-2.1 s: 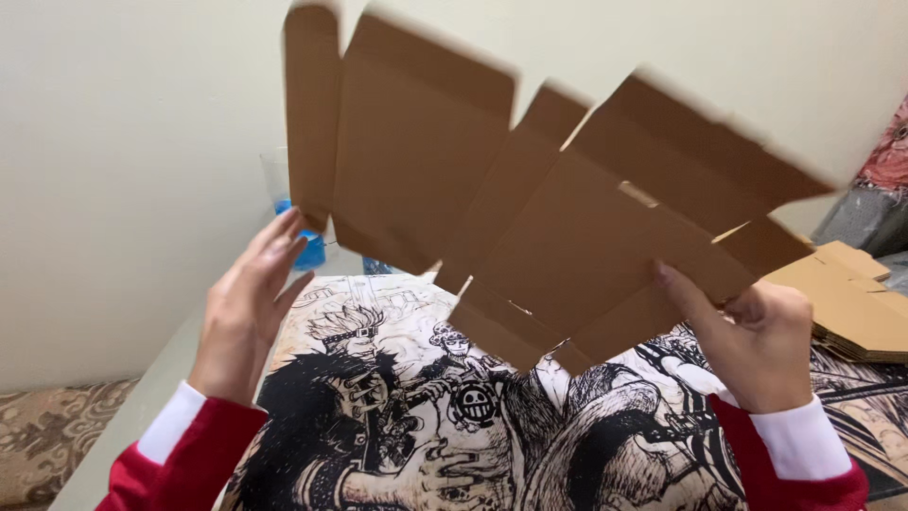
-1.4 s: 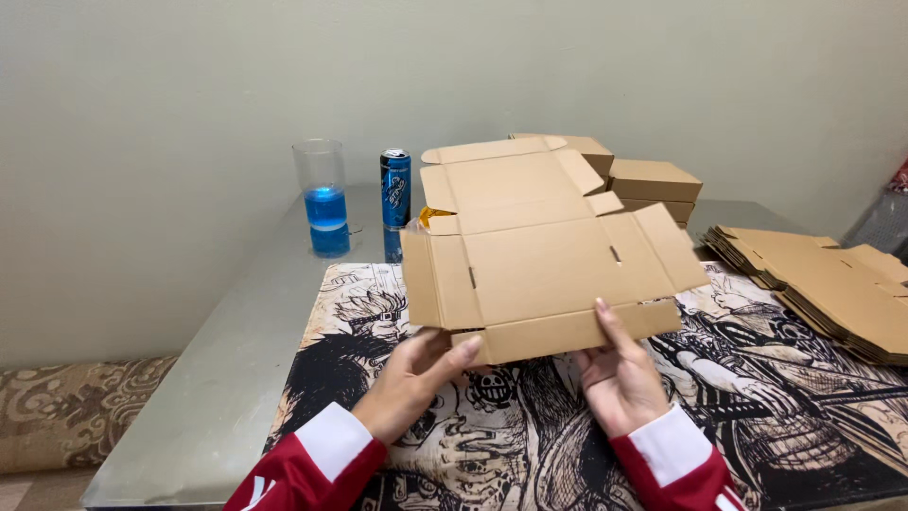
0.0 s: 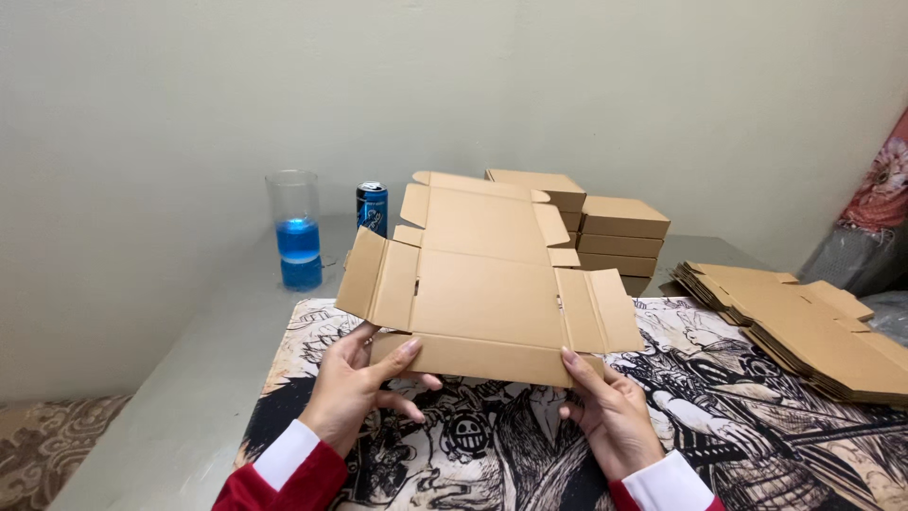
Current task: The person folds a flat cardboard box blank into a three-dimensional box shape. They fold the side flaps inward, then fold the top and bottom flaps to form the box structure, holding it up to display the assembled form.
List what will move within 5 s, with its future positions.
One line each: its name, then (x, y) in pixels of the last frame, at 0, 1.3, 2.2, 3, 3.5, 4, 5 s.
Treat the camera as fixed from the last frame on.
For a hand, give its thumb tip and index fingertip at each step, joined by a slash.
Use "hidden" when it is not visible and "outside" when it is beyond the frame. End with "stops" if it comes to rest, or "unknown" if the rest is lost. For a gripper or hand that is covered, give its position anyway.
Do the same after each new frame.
flat brown cardboard box blank: (487, 270) (498, 252) (494, 251) (492, 241) (495, 232) (494, 248) (495, 245)
left hand: (418, 345)/(413, 333) (436, 357)/(426, 336) (426, 361)/(409, 331) (425, 359)/(408, 337) (426, 357)/(419, 338) (446, 377)/(429, 330) (444, 380)/(425, 326)
right hand: (571, 364)/(568, 356) (581, 351)/(579, 343) (570, 347)/(569, 352) (575, 347)/(575, 347) (578, 355)/(581, 348) (587, 354)/(585, 346) (599, 337)/(591, 341)

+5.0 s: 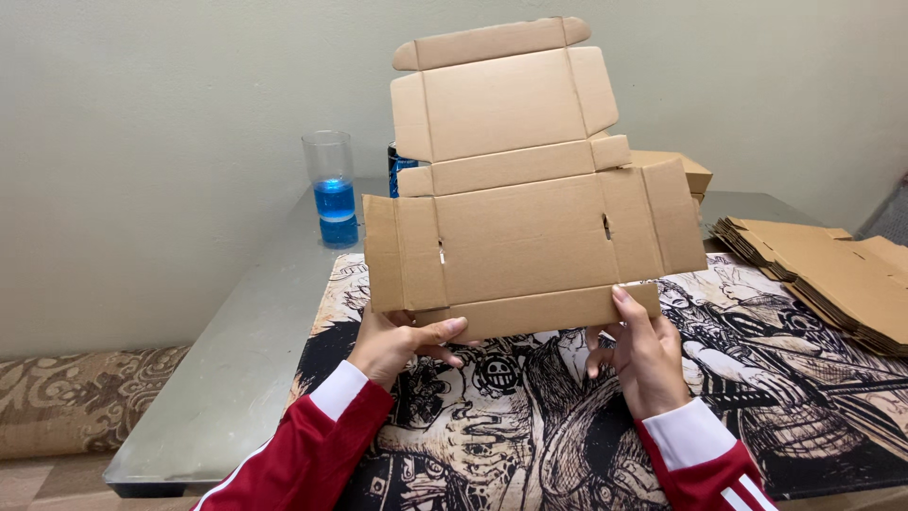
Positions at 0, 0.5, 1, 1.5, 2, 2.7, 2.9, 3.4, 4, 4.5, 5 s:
flat brown cardboard box blank: (516, 199) (521, 212) (521, 207) (522, 213) (528, 211) (524, 232) (527, 227) (532, 225) (540, 232) (499, 242) (498, 252)
left hand: (464, 327)/(446, 279) (467, 323)/(457, 285) (469, 325)/(459, 287) (469, 325)/(457, 286) (474, 329)/(464, 292) (472, 325)/(463, 297) (474, 329)/(465, 292) (477, 335)/(461, 294) (428, 291)/(435, 287) (423, 277)/(428, 284) (416, 279)/(429, 274)
right hand: (618, 292)/(609, 296) (618, 291)/(608, 298) (617, 292)/(613, 302) (611, 294)/(604, 299) (610, 298)/(601, 294) (593, 313)/(584, 314) (583, 313)/(577, 332) (587, 311)/(585, 317) (583, 317)/(590, 317) (579, 325)/(578, 333) (598, 310)/(593, 303)

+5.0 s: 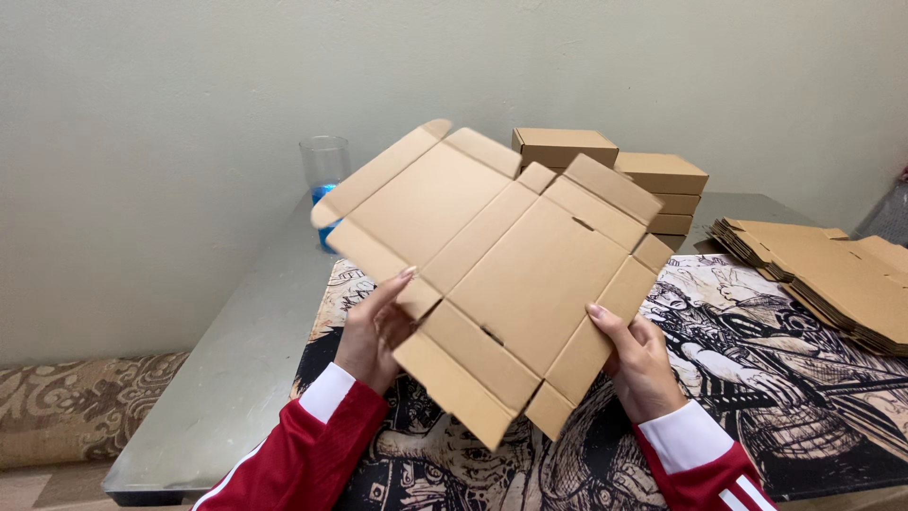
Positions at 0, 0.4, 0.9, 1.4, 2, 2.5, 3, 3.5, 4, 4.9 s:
flat brown cardboard box blank: (494, 255) (476, 247) (466, 256) (455, 239) (430, 237) (433, 239) (426, 242) (441, 243) (447, 243) (448, 249)
left hand: (412, 283)/(426, 279) (441, 300)/(425, 281) (461, 316)/(457, 304) (452, 305)/(433, 291) (447, 309)/(451, 304) (446, 309)/(459, 303) (453, 309)/(461, 305) (462, 318)/(450, 317) (473, 326)/(458, 321) (481, 325)/(474, 297)
right hand: (594, 312)/(589, 305) (557, 332)/(555, 334) (569, 327)/(559, 313) (548, 348)/(538, 338) (558, 327)/(553, 337) (565, 323)/(562, 341) (570, 320)/(569, 334) (546, 349)/(542, 355) (550, 344)/(540, 350) (546, 355)/(542, 339)

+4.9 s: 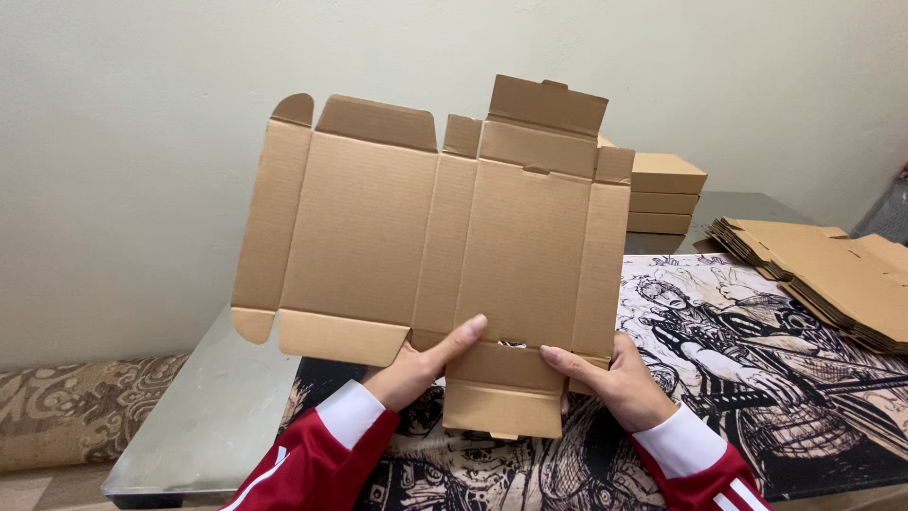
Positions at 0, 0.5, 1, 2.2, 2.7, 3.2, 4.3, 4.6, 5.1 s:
flat brown cardboard box blank: (448, 250) (420, 230) (417, 237) (504, 223) (510, 223) (522, 211) (530, 206) (534, 210) (536, 211)
left hand: (482, 326)/(474, 298) (447, 306)/(456, 295) (397, 312)/(456, 303) (454, 310)/(485, 337) (431, 291)/(461, 293) (437, 296)/(436, 285) (451, 310)/(432, 282) (457, 315)/(452, 290) (464, 323)/(464, 299)
right hand: (546, 356)/(543, 340) (538, 355)/(530, 359) (543, 352)/(533, 351) (648, 293)/(632, 287) (622, 298)/(629, 291) (601, 301)/(617, 300) (594, 303)/(606, 318) (590, 310)/(590, 321) (581, 312)/(579, 325)

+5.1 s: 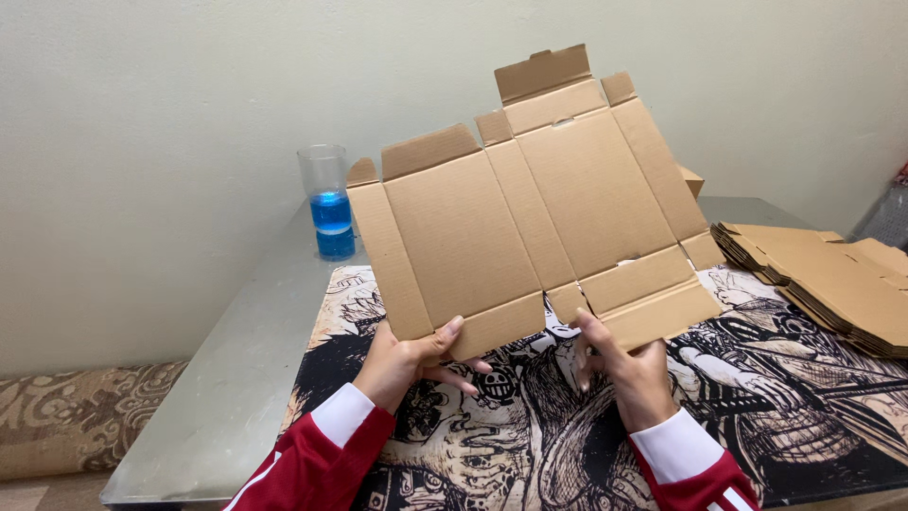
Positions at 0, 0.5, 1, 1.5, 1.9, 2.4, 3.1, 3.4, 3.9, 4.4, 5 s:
flat brown cardboard box blank: (533, 216) (556, 231) (565, 236) (571, 239) (582, 246) (583, 247) (589, 250) (582, 237) (566, 234) (551, 234) (569, 229)
left hand: (463, 328)/(463, 304) (474, 338)/(475, 314) (476, 343)/(472, 317) (474, 343)/(472, 318) (482, 350)/(478, 325) (483, 352)/(481, 329) (482, 344)/(479, 323) (476, 341)/(480, 322) (497, 378)/(497, 339) (502, 387)/(499, 379) (474, 334)/(466, 340)
right hand: (579, 316)/(577, 329) (585, 310)/(579, 349) (582, 308)/(594, 377) (573, 312)/(592, 381) (556, 325)/(583, 397) (572, 317)/(557, 357) (554, 330)/(576, 378) (566, 329)/(570, 364) (553, 340)/(561, 342) (580, 324)/(577, 322) (544, 354)/(550, 338)

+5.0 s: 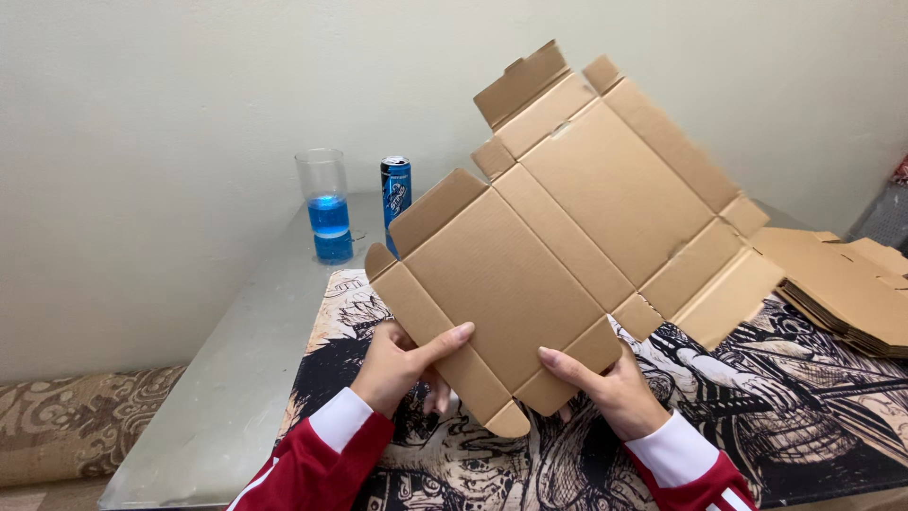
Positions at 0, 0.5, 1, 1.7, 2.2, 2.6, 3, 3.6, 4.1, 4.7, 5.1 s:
flat brown cardboard box blank: (566, 231) (546, 209) (523, 187) (522, 188) (526, 191) (512, 180) (515, 177) (502, 177) (500, 178) (491, 211) (495, 196)
left hand: (472, 337)/(464, 342) (475, 348)/(459, 322) (467, 332)/(459, 315) (454, 324)/(454, 317) (454, 324)/(454, 317) (455, 324)/(461, 315) (458, 325)/(464, 312) (452, 322)/(459, 304) (455, 326)/(459, 309) (460, 341)/(459, 321) (465, 346)/(466, 324)
right hand: (543, 356)/(549, 340) (544, 355)/(544, 338) (559, 331)/(561, 334) (591, 311)/(586, 310) (594, 311)/(589, 310) (585, 315)/(580, 326) (595, 312)/(587, 320) (590, 321)/(586, 321) (589, 312)/(580, 311) (591, 313)/(588, 316) (585, 316)/(580, 328)

